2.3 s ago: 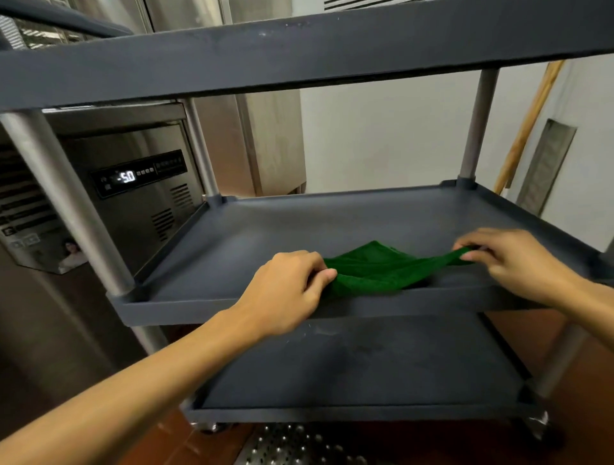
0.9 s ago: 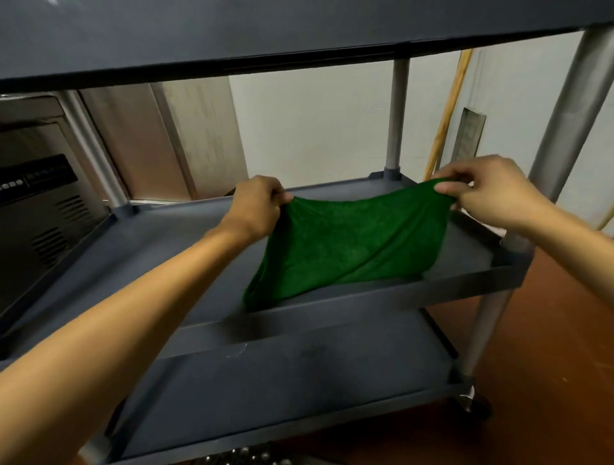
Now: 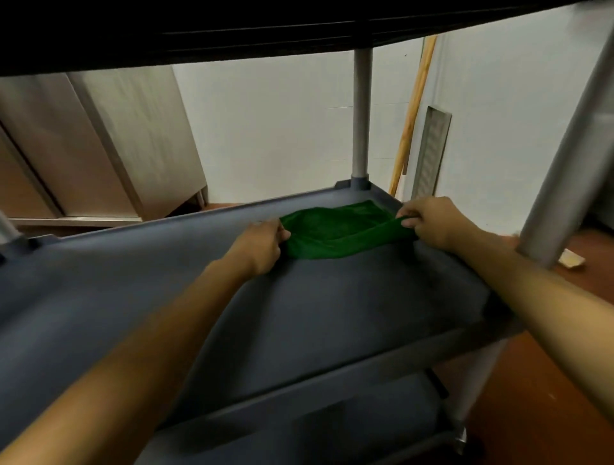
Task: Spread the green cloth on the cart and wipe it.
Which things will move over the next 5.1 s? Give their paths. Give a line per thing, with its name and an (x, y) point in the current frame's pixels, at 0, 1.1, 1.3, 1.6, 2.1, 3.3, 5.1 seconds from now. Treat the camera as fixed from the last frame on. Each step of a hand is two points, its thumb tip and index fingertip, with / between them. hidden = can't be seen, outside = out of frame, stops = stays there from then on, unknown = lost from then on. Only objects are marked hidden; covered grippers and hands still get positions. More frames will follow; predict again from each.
green cloth: (341, 230) (358, 294) (354, 302) (324, 324) (209, 358) outside outside
left hand: (281, 236)/(278, 242) (266, 282)/(257, 290) (253, 287)/(245, 295) (206, 293)/(199, 302) (66, 325)/(26, 362) outside outside
right hand: (407, 223)/(399, 221) (470, 303)/(470, 311) (465, 302)/(456, 299) (420, 294)/(415, 297) (308, 285)/(303, 288) outside outside

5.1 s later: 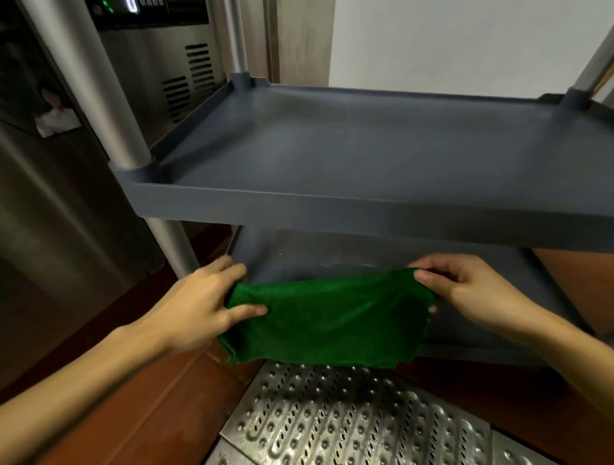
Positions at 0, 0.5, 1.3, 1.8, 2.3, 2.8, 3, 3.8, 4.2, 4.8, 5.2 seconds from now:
green cloth: (326, 319) (320, 259) (288, 238) (292, 249) (293, 266) (293, 286) (294, 292) (309, 330) (316, 318) (316, 283) (278, 323)
left hand: (266, 311)/(241, 295) (274, 237)/(266, 226) (254, 257)/(258, 249) (251, 265)/(256, 257) (248, 286)/(254, 276) (251, 310)/(256, 299) (250, 318)/(254, 309) (262, 330)/(259, 341) (269, 310)/(264, 317) (279, 261)/(298, 263) (273, 276)/(294, 280)

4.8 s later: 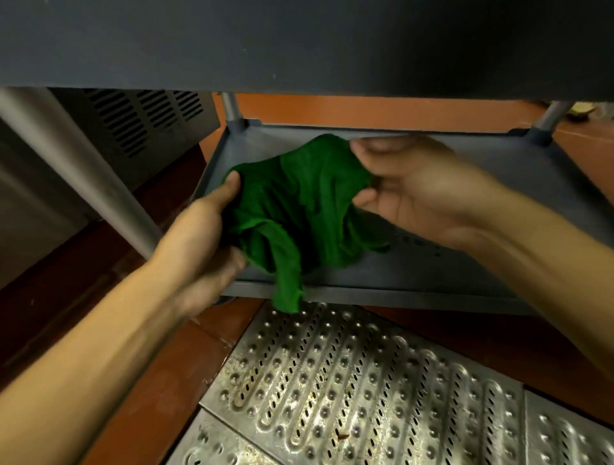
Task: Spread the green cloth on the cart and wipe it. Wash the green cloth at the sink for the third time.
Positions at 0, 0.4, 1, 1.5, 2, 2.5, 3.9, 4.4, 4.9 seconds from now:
green cloth: (302, 211) (220, 267) hidden hidden hidden hidden hidden hidden hidden
left hand: (242, 179)/(276, 185) (212, 184)/(257, 195) unknown
right hand: (351, 152)/(335, 152) (229, 277)/(153, 193) unknown

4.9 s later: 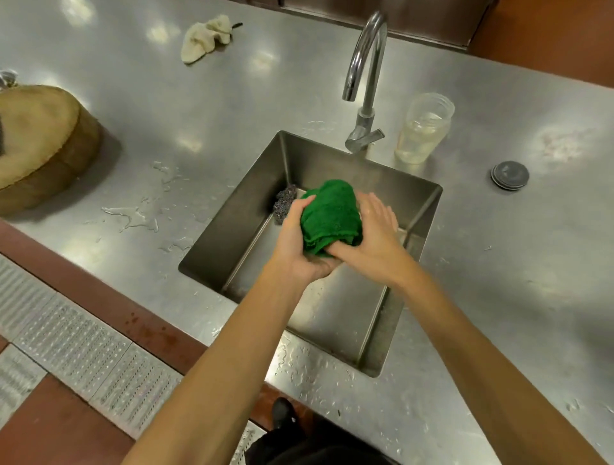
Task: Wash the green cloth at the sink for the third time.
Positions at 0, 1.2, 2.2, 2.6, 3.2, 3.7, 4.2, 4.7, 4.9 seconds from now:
green cloth: (331, 217) (337, 193) (334, 222) (330, 225) (331, 183) (348, 208) (328, 230) (333, 216) (338, 207)
left hand: (322, 198)/(347, 211) (324, 149)/(326, 166) (326, 215)/(338, 211) (349, 207)/(358, 210) (347, 197)/(341, 188) (349, 212)/(357, 196) (314, 192)/(327, 207) (336, 205)/(336, 207) (348, 201)/(346, 194)
right hand: (323, 244)/(345, 195) (339, 218)/(352, 176) (349, 232)/(391, 181) (373, 242)/(357, 189) (340, 236)/(352, 232) (342, 263)/(343, 251) (343, 249)/(357, 204) (356, 245)/(360, 200) (345, 235)/(356, 224)

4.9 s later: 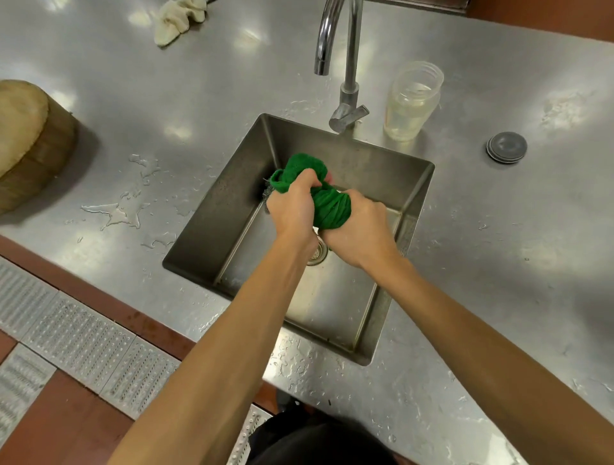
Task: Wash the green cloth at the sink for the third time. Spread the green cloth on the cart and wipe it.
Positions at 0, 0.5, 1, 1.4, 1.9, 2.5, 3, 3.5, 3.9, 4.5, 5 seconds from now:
green cloth: (314, 194) (319, 187) (313, 196) (314, 205) (356, 246) outside hidden hidden hidden hidden hidden
left hand: (323, 187)/(321, 179) (325, 171)/(317, 165) (318, 177)/(323, 174) (315, 164)/(329, 170) (329, 219)/(319, 215) outside unknown
right hand: (324, 223)/(336, 210) (324, 241)/(316, 228) (328, 249)/(310, 242) (323, 207)/(304, 215) (374, 275)/(395, 217) outside unknown

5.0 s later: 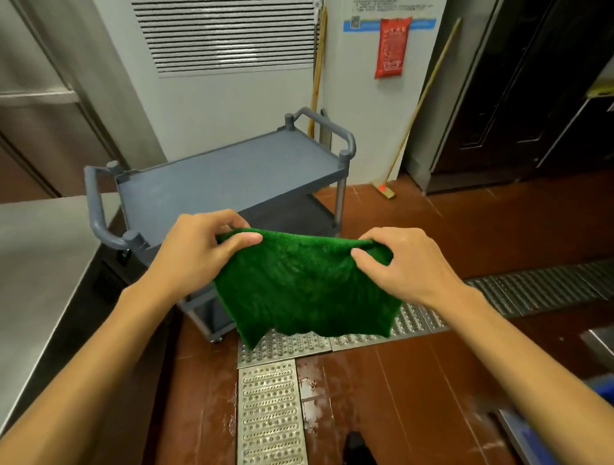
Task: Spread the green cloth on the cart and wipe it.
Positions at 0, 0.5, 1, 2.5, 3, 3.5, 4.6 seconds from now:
green cloth: (305, 285) (315, 194) (289, 193) (290, 281) (279, 279) (244, 267) (258, 285)
left hand: (260, 234)/(252, 236) (280, 165)/(269, 170) (267, 191)/(257, 179) (277, 281)/(272, 289) (264, 283)/(262, 277) (233, 277)/(229, 276) (251, 302)/(247, 301)
right hand: (353, 248)/(354, 247) (345, 181)/(346, 172) (307, 177)/(307, 173) (297, 275)/(298, 274) unknown

